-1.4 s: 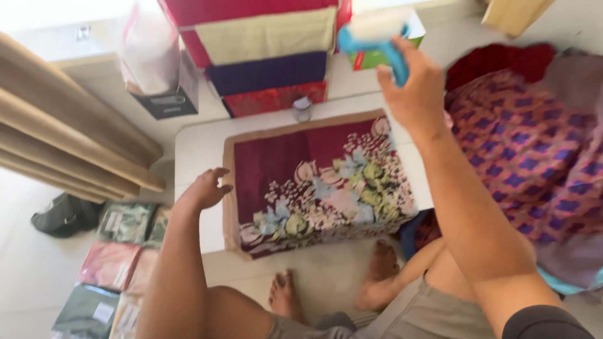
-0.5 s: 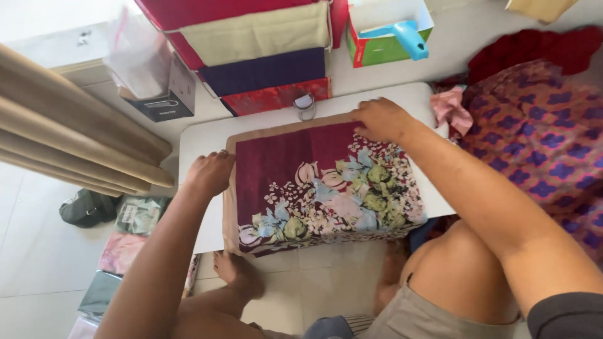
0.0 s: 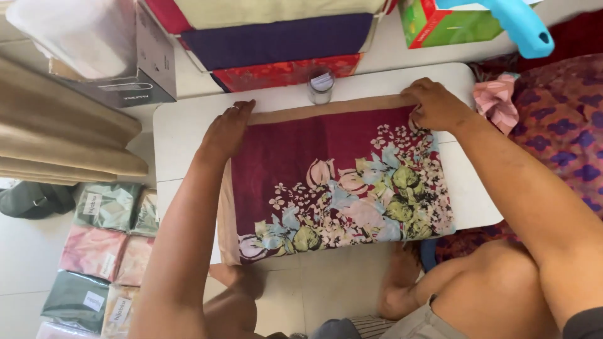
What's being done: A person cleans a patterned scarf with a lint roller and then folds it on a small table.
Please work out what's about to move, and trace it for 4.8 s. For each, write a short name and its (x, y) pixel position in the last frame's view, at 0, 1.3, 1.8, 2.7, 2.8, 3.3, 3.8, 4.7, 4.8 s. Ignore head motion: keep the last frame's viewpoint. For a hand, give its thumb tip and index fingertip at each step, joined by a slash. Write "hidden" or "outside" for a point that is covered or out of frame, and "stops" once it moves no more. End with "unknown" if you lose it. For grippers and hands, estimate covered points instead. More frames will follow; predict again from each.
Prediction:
maroon floral scarf: (334, 177) (335, 210) (336, 215) (340, 219) (338, 220) (337, 212) (332, 187) (334, 208) (334, 208)
left hand: (240, 126)/(252, 104) (240, 242)/(243, 241) (238, 253)/(246, 247) (239, 204)/(241, 180) (237, 206)/(237, 193) (221, 194)/(223, 191) (220, 137)/(222, 114) (250, 181)/(254, 143) (240, 178)/(234, 155)
right hand: (411, 114)/(403, 91) (454, 204)/(444, 203) (457, 218)/(438, 216) (427, 184)/(423, 171) (432, 186)/(427, 173) (436, 163)/(433, 153) (414, 113)/(418, 74) (398, 97)/(408, 54) (458, 27)/outside

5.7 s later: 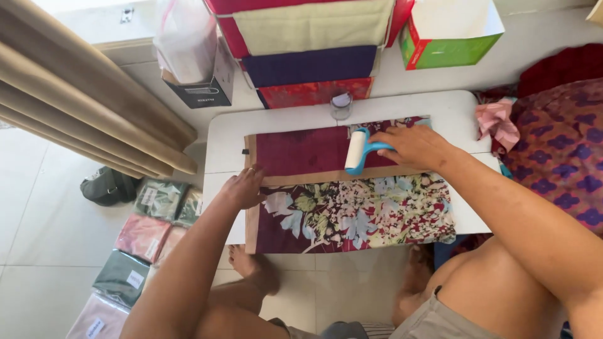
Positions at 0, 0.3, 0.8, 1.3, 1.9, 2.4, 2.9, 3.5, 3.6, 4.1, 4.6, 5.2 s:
blue lint roller: (363, 151) (351, 145) (376, 140) (414, 131) (389, 132) (426, 125) (416, 130) (421, 144) (424, 161) (360, 153) (413, 158) (380, 162)
left hand: (267, 199)/(266, 172) (274, 202)/(273, 170) (269, 200)/(268, 180) (269, 200)/(267, 181) (274, 191)/(272, 172) (274, 190)/(273, 171) (273, 191)/(273, 175) (273, 192)/(273, 175) (273, 191)/(271, 176) (269, 195)/(269, 179) (270, 194)/(270, 181) (260, 197)/(262, 188)
right hand: (379, 150)/(374, 140) (368, 140)/(361, 134) (396, 136)/(385, 130) (440, 122)/(422, 119) (411, 127)/(394, 123) (447, 129)/(446, 118) (432, 133)/(437, 130) (442, 143)/(445, 144) (443, 156)/(449, 160) (382, 152)/(372, 145) (438, 159)/(418, 149) (405, 162)/(387, 153)

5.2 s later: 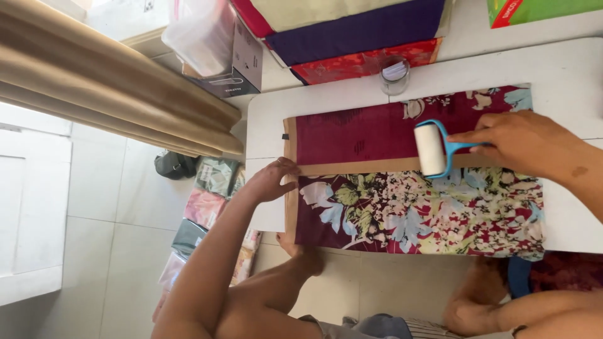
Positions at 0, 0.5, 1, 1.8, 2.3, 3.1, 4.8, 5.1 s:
blue lint roller: (440, 149) (409, 147) (293, 158) (353, 118) (299, 123) (477, 112) hidden hidden
left hand: (296, 185)/(300, 174) (290, 178)/(290, 174) (272, 152)/(276, 143) (270, 143)/(272, 127) (269, 136)/(271, 116) (306, 154)/(304, 132) (369, 188)/(394, 170) (473, 201)/(493, 188)
right hand: (475, 151)/(449, 137) (439, 150)/(417, 134) (298, 158)/(303, 161) (370, 114)/(364, 112) (309, 119)/(308, 122) (517, 110)/(496, 100) outside (521, 268)/(551, 246)

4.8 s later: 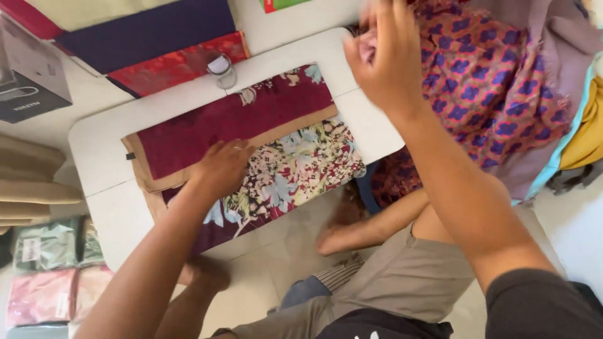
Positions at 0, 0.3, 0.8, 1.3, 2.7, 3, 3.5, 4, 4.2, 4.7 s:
blue lint roller: hidden hidden hidden hidden hidden (253, 157) (339, 127) (299, 121) (286, 112) (291, 114)
left hand: (240, 169)/(255, 147) (318, 148)/(326, 135) (340, 139)/(346, 125) (341, 139)/(346, 124) (183, 198)/(177, 171) (190, 218)/(179, 182) (185, 225)/(179, 185) (167, 169)/(161, 143) (166, 174)/(158, 142) (168, 175)/(160, 147)
right hand: (359, 64)/(360, 54) (363, 180)/(371, 157) (372, 174)/(374, 171) (367, 166)/(366, 169) unknown

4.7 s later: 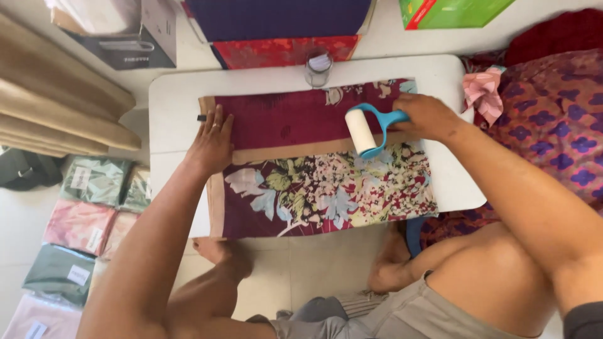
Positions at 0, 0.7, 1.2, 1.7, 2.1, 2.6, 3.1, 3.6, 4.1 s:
blue lint roller: (370, 128) (419, 168) (368, 178) (258, 189) (213, 192) (221, 194) (284, 188) (432, 177) (309, 200)
left hand: (230, 150)/(230, 119) (186, 200)/(176, 174) (190, 212)/(193, 179) (192, 191)/(192, 161) (187, 191)/(186, 163) (183, 188)/(190, 159) (221, 206)/(221, 179) (222, 201)/(226, 165) (211, 185)/(211, 151)
right hand: (390, 130)/(393, 118) (440, 172)/(428, 159) (392, 182)/(374, 166) (280, 185)/(264, 179) (240, 195)/(226, 188) (234, 193)/(223, 189) (308, 193)/(298, 184) (457, 179)/(439, 171) (328, 198)/(317, 196)

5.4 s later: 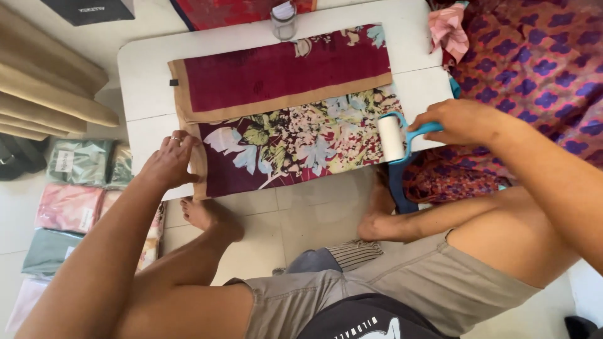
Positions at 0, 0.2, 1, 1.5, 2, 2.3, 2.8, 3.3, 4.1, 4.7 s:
blue lint roller: (400, 137) (409, 136) (201, 186) (319, 156) (422, 137) (395, 118) (390, 143) (375, 131) (362, 156) (303, 120)
left hand: (199, 181)/(196, 146) (196, 183)/(196, 146) (178, 165)/(190, 157) (197, 176)/(192, 153) (191, 154)/(190, 140) (206, 161)/(201, 126) (260, 151)/(254, 121) (304, 159)/(290, 133) (291, 189)/(285, 150) (237, 175)/(227, 154)
right hand: (422, 139)/(411, 133) (430, 138)/(416, 133) (223, 184)/(214, 180) (338, 159)/(330, 152) (445, 145)/(431, 132) (410, 133)/(407, 114) (398, 151)/(398, 141) (390, 152)/(384, 133) (369, 180)/(369, 158) (306, 148)/(309, 128)

